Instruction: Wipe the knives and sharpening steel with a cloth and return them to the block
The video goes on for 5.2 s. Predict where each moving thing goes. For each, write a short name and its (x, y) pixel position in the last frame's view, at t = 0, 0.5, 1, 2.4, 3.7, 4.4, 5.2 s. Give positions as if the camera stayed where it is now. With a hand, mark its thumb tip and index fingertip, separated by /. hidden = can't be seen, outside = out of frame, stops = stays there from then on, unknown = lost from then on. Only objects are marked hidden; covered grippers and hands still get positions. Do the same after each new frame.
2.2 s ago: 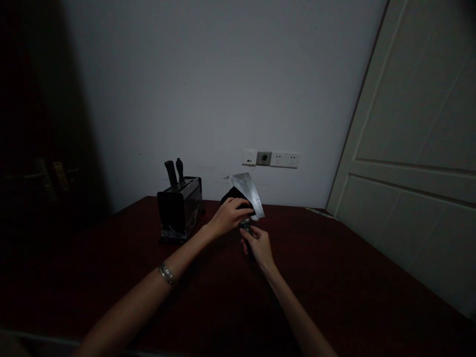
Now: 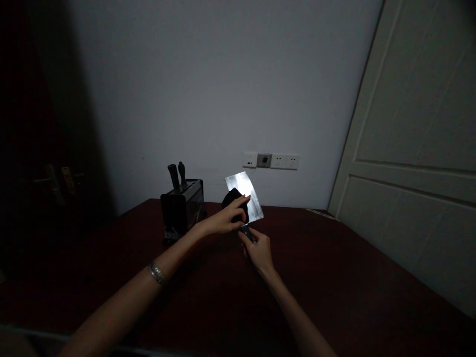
steel cleaver with black handle: (248, 202) (248, 203) (250, 202) (258, 202) (252, 203) (242, 199) (206, 142)
black and white cloth: (234, 200) (235, 201) (238, 199) (244, 242) (243, 252) stops
left hand: (243, 224)/(245, 225) (248, 224)/(248, 223) (248, 223)/(249, 224) (242, 242)/(246, 241) (235, 245)/(256, 227) (241, 227)/(255, 216) (198, 102)/(200, 82)
right hand: (241, 233)/(240, 236) (241, 233)/(240, 239) (242, 232)/(241, 237) (248, 225)/(249, 233) (248, 210)/(246, 216) (253, 196)/(234, 210) (273, 200)/(261, 210)

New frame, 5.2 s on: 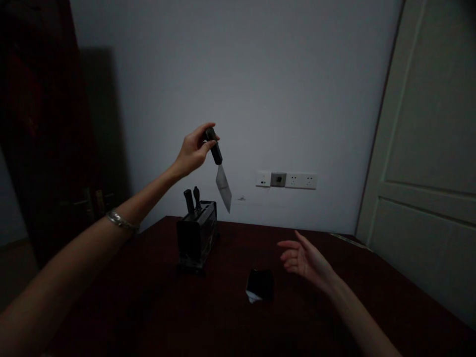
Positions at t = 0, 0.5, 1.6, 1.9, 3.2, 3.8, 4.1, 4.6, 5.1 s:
steel cleaver with black handle: (222, 178) (204, 177) (199, 183) (199, 184) (201, 194) (202, 195) (202, 198) stops
left hand: (215, 144)/(217, 127) (203, 135)/(206, 126) (202, 147)/(205, 140) (202, 150)/(205, 142) (204, 169)/(208, 163) (201, 186)/(207, 182) (201, 194)/(207, 190) (200, 198)/(206, 194) (198, 196)/(207, 187)
right hand: (292, 235)/(279, 246) (294, 257)/(288, 261) stops

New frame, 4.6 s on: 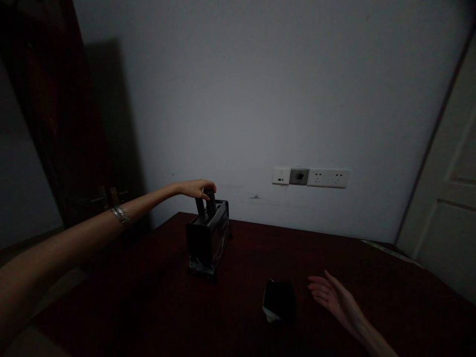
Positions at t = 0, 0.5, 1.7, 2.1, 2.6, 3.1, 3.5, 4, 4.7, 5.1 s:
sharpening steel with black handle: hidden hidden (204, 200) (205, 194) (204, 180) (202, 160) (209, 135) (244, 141) (289, 236) (294, 251)
left hand: (209, 200)/(216, 194) (207, 198)/(217, 187) (204, 198)/(208, 199) (205, 190)/(210, 191) (204, 162)/(206, 164) (202, 137)/(202, 139) (202, 109)/(204, 111) (228, 124)/(229, 121) (269, 245)/(267, 235) (279, 274)/(278, 261)
right hand: (321, 274)/(311, 279) (321, 273)/(311, 279) (321, 273)/(311, 280) (321, 273)/(311, 279) (322, 273)/(312, 280) (322, 273)/(311, 279) (322, 273)/(312, 279) (309, 270)/(303, 273) (292, 241)/(274, 243) (293, 243)/(281, 245)

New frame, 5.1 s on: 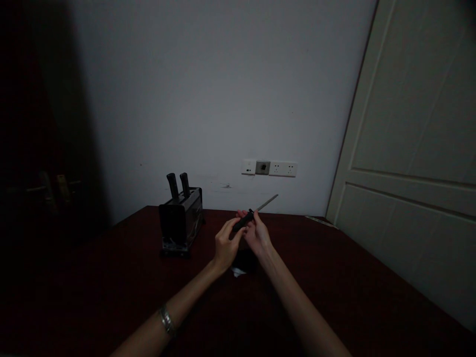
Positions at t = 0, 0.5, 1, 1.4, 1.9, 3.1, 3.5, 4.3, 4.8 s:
black and white cloth: (242, 263) (242, 263) (244, 262) (245, 258) (254, 232) (255, 241) (254, 238) (239, 211) (225, 212)
sharpening steel with black handle: (254, 213) (265, 225) (263, 233) (264, 235) (259, 236) (255, 241) (256, 240) (249, 244) (247, 246)
left hand: (243, 229)/(242, 221) (242, 250)/(246, 252) (243, 258)/(234, 257) (241, 253)/(238, 251) (248, 223)/(253, 228) (261, 238)/(259, 241) (260, 233)/(259, 234) (240, 207)/(239, 206) (222, 206)/(224, 203)
right hand: (254, 211)/(246, 212) (264, 229)/(260, 236) (265, 239)/(260, 248) (266, 239)/(260, 248) (262, 241)/(255, 249) (258, 243)/(252, 254) (259, 242)/(254, 254) (252, 245)/(249, 261) (250, 249)/(246, 264)

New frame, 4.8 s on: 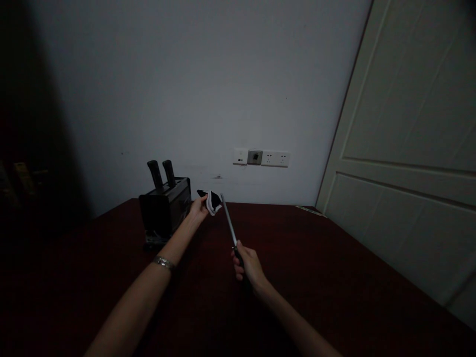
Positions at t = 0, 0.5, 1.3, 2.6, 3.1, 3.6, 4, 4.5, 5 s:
black and white cloth: (213, 202) (237, 234) (238, 237) (237, 213) (228, 214) (219, 214) (221, 231) (223, 233) (230, 231)
sharpening steel with black handle: (234, 236) (241, 231) (240, 232) (243, 233) (237, 238) (237, 229) (235, 220) (235, 226) (237, 228)
left hand: (210, 196)/(211, 193) (239, 231)/(241, 232) (248, 241)/(245, 239) (243, 210)/(242, 211) unknown
right hand: (236, 239)/(232, 255) (245, 234)/(238, 247) (245, 234)/(239, 249) (247, 233)/(241, 248) (241, 238)/(234, 256) (240, 234)/(234, 243) (242, 219)/(234, 231) (235, 230)/(239, 238) (239, 231)/(240, 239)

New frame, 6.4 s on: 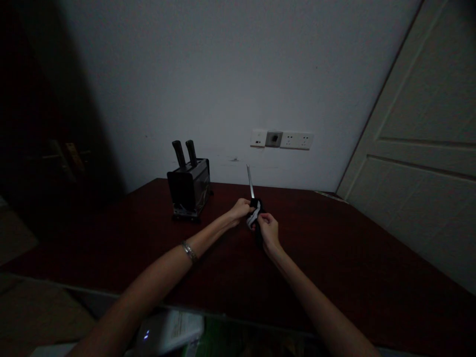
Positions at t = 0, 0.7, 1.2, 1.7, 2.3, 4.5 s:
black and white cloth: (254, 213) (256, 198) (246, 179) (236, 173) (252, 214) (236, 176)
left hand: (256, 212)/(256, 212) (259, 193)/(258, 193) (248, 172)/(246, 172) (237, 169)/(236, 171) (252, 209)/(253, 210) (234, 171)/(232, 172)

